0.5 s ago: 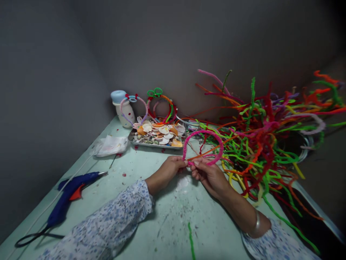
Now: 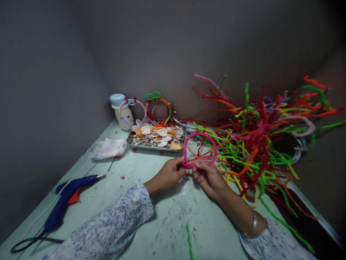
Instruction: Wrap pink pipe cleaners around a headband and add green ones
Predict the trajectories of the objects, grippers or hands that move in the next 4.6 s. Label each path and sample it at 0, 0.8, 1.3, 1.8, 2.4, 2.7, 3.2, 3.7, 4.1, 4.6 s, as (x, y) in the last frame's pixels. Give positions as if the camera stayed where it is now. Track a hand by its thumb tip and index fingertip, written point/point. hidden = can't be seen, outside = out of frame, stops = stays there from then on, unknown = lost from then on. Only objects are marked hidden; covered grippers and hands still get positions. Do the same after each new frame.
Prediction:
pink wrapped headband: (200, 149) (198, 151) (199, 150) (199, 148) (191, 142) (190, 143) (186, 148) (184, 151) (182, 151) (187, 146)
left hand: (192, 171)/(193, 170) (189, 168)/(187, 170) (192, 167)/(190, 168) (188, 160)/(188, 157) (188, 161)/(189, 158) (187, 159)/(188, 162) (167, 143)/(174, 145) (171, 144)/(174, 144) (168, 143)/(171, 142) (185, 158)/(184, 154)
right hand: (195, 164)/(196, 165) (194, 166)/(193, 168) (193, 164)/(193, 166) (197, 161)/(196, 163) (194, 159)/(192, 162) (194, 157)/(192, 161) (193, 159)/(192, 164) (193, 161)/(191, 165) (192, 167)/(188, 164) (193, 164)/(191, 162)

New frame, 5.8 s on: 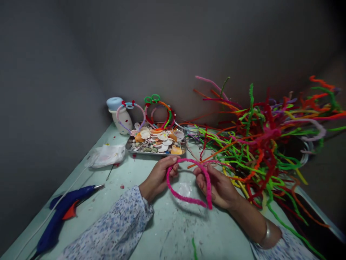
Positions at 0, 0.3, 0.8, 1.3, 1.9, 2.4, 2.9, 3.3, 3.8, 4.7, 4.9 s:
pink wrapped headband: (189, 181) (192, 190) (191, 182) (191, 183) (184, 168) (199, 154) (198, 152) (196, 151) (197, 150) (170, 164) (168, 162)
left hand: (178, 159)/(181, 159) (183, 164)/(186, 164) (177, 158)/(183, 163) (178, 162)/(178, 165) (172, 156)/(175, 157) (188, 169)/(187, 170) (189, 169)/(186, 170) (192, 170)/(191, 172) (193, 171)/(191, 172) (161, 149)/(161, 149) (188, 172)/(187, 170)
right hand: (206, 165)/(196, 173) (200, 167)/(194, 174) (203, 165)/(197, 168) (203, 165)/(197, 168) (200, 167)/(197, 166) (212, 159)/(210, 157) (210, 161)/(207, 156) (197, 167)/(195, 167) (197, 166)/(197, 169) (176, 174)/(177, 173) (186, 172)/(186, 165)

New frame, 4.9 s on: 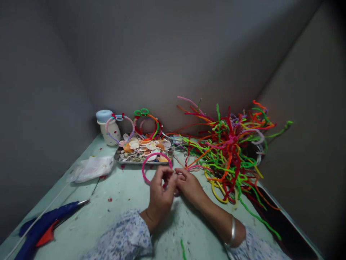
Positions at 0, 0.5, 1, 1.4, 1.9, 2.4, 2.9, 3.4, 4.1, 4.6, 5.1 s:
short light green pipe cleaner: hidden hidden hidden hidden hidden (206, 162) (186, 173) (188, 172) (185, 174) stops
left hand: (174, 175)/(174, 174) (196, 203)/(193, 206) (194, 199)/(191, 202) (193, 199)/(191, 202) (192, 198)/(191, 175) (191, 195)/(190, 177) (185, 180)/(189, 178) (184, 178)/(184, 182) (184, 179)/(185, 182) (187, 180)/(188, 181) (187, 181)/(185, 179)
right hand: (173, 177)/(173, 171) (204, 164)/(205, 168) unknown

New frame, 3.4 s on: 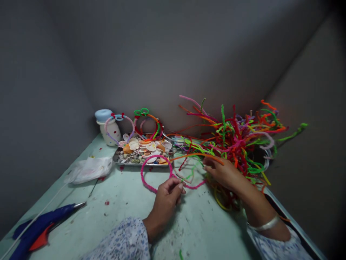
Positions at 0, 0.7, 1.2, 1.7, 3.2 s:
left hand: (184, 183)/(184, 187) (185, 184)/(186, 187) (187, 186)/(189, 186) (187, 187)/(185, 184) (193, 193)/(193, 197)
right hand: (207, 168)/(203, 166) (191, 178)/(190, 180) (188, 176)/(188, 174) (190, 174)/(187, 171) (191, 167)/(189, 169)

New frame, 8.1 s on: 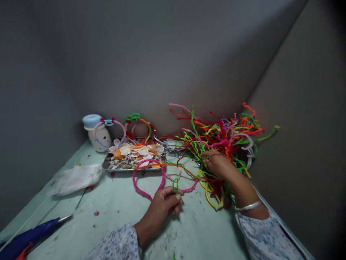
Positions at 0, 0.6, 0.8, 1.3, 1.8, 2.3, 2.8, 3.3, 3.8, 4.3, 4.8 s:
right hand: (205, 159)/(200, 156) (194, 175)/(194, 178) (193, 170)/(194, 174) (195, 162)/(195, 166) (220, 166)/(220, 169) (196, 176)/(190, 173) (181, 172)/(180, 170) (183, 163)/(181, 158) (179, 183)/(174, 178) (177, 176)/(176, 177) (176, 174)/(175, 176)

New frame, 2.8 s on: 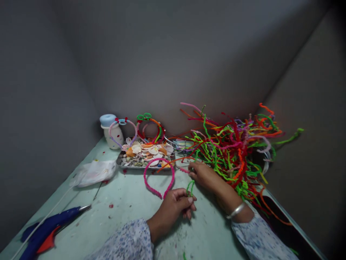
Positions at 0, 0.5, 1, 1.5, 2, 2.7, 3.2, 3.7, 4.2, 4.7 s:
short light green pipe cleaner: (190, 188) (190, 187) (187, 183) (188, 184) (188, 183) (185, 180) (188, 182) (186, 185) (184, 182) (185, 180)
short green pipe cleaner piece: hidden hidden hidden hidden hidden hidden (190, 177) (189, 175) (198, 175) (198, 175)
left hand: (195, 198)/(196, 202) (195, 197)/(196, 200) (192, 193)/(193, 198) (192, 192)/(193, 196) (191, 190)/(192, 198) (188, 188)/(192, 190) (190, 190)/(188, 196) (190, 191)/(188, 196) (189, 188)/(188, 194) (189, 187)/(187, 193)
right hand: (191, 173)/(189, 170) (193, 164)/(191, 158) (190, 183)/(184, 178) (188, 175)/(187, 177) (186, 174)/(186, 176) (186, 172)/(183, 172) (187, 171)/(188, 174) (183, 175)/(183, 179) (198, 166)/(196, 168) (214, 155)/(212, 153)

